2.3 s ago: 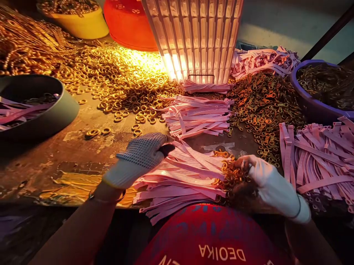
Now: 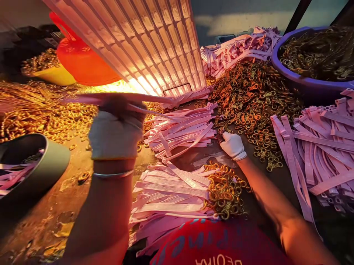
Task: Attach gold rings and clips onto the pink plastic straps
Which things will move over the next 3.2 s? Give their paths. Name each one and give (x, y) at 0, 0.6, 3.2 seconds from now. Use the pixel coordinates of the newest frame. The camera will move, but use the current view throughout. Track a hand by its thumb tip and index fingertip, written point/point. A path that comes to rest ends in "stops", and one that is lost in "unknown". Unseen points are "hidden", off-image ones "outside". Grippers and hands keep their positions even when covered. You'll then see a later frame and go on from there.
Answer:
handful of metal clips: (220, 137) (221, 138) (229, 140)
right hand: (223, 141)/(222, 139) (223, 140)/(223, 139) (230, 145)/(229, 143)

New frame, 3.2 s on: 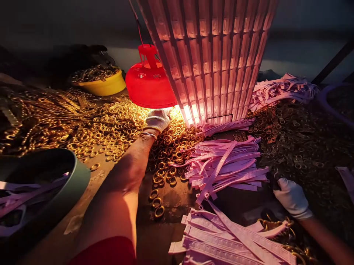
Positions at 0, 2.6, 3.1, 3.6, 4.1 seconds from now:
handful of gold rings: hidden hidden hidden (193, 183) (246, 227)
handful of metal clips: (275, 181) (267, 177) (279, 166) (273, 163) (277, 164)
right hand: (277, 188)/(275, 184) (272, 184)/(270, 183) (282, 171)/(274, 163) (273, 169)/(268, 166) (280, 168)/(276, 167)

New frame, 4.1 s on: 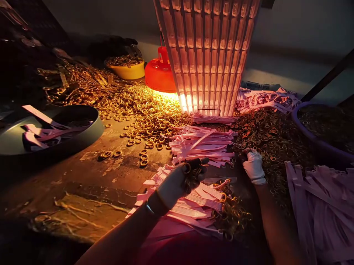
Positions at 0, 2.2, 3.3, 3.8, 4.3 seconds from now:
handful of gold rings: (193, 175) (160, 175) (163, 154) (185, 186) (193, 194)
handful of metal clips: (244, 155) (186, 129) hidden (221, 172) (216, 175)
left hand: (194, 164)/(204, 159) (170, 168)/(171, 167) (166, 147)/(173, 147) (195, 173)/(198, 171) (202, 175)/(203, 176)
right hand: (245, 159)/(243, 158) (180, 131)/(182, 133) unknown

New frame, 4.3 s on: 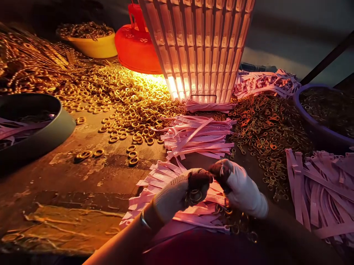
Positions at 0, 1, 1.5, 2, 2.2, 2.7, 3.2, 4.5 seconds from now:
handful of gold rings: (195, 194) (193, 178) (181, 176) (187, 170) (189, 167) hidden hidden hidden
handful of metal clips: (220, 172) (216, 163) (206, 158) (194, 152) (208, 148) (234, 162) (232, 165) (215, 191)
left hand: (204, 172)/(205, 172) (199, 162)/(201, 162) (194, 174)/(200, 163) unknown
right hand: (220, 178)/(210, 171) (211, 168)/(210, 169) (169, 180)/(158, 176) (184, 158)/(178, 157) (204, 147)/(199, 149) (234, 167)/(229, 161) (236, 168)/(230, 166) (221, 196)/(217, 197)

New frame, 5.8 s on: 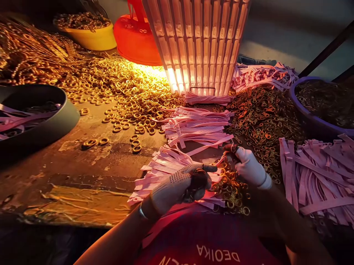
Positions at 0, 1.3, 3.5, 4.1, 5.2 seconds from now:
handful of gold rings: (194, 191) (189, 185) hidden (201, 152) hidden
handful of metal clips: (231, 153) (222, 171) (206, 165) (240, 163) (231, 168)
left hand: (207, 177)/(215, 171) (204, 170)/(209, 172) unknown
right hand: (235, 160)/(223, 150) (214, 176)/(219, 182) (199, 167)/(198, 175) (242, 167)/(235, 161) (233, 175)/(229, 173)

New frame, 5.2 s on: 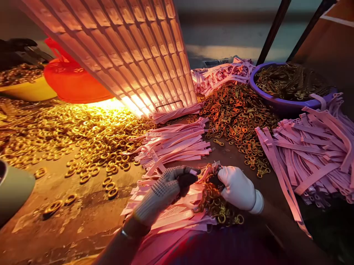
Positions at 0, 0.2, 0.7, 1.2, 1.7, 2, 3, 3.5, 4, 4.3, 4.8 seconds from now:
handful of gold rings: hidden hidden (171, 199) hidden hidden hidden hidden hidden hidden hidden (185, 208)
handful of metal clips: (216, 177) (204, 181) (198, 178) (191, 185) (193, 201) (200, 195) (194, 211) (220, 183) (215, 183) (211, 184) (203, 184)
pink plastic strap: (195, 175) (194, 188) (185, 188) (154, 203) (180, 204) (188, 206) (176, 220) (176, 208) (176, 208) (176, 208) hidden
left hand: (197, 173)/(197, 179) (196, 189)/(192, 195) (180, 173)/(181, 186) (142, 204)/(143, 203) (182, 204)/(182, 214) (189, 207)/(188, 218) (166, 212)/(168, 219) (169, 171)/(166, 174) (103, 156)/(104, 158) (189, 152)/(186, 152) (189, 190)/(196, 175)
right hand: (220, 184)/(215, 183) (210, 186)/(207, 186) (197, 180)/(198, 182) (191, 192)/(180, 188) (196, 200)/(196, 203) (204, 200)/(199, 196) (194, 209)/(200, 213) (221, 186)/(216, 183) (223, 143)/(220, 142) (222, 148)/(218, 145) (195, 193)/(191, 186)

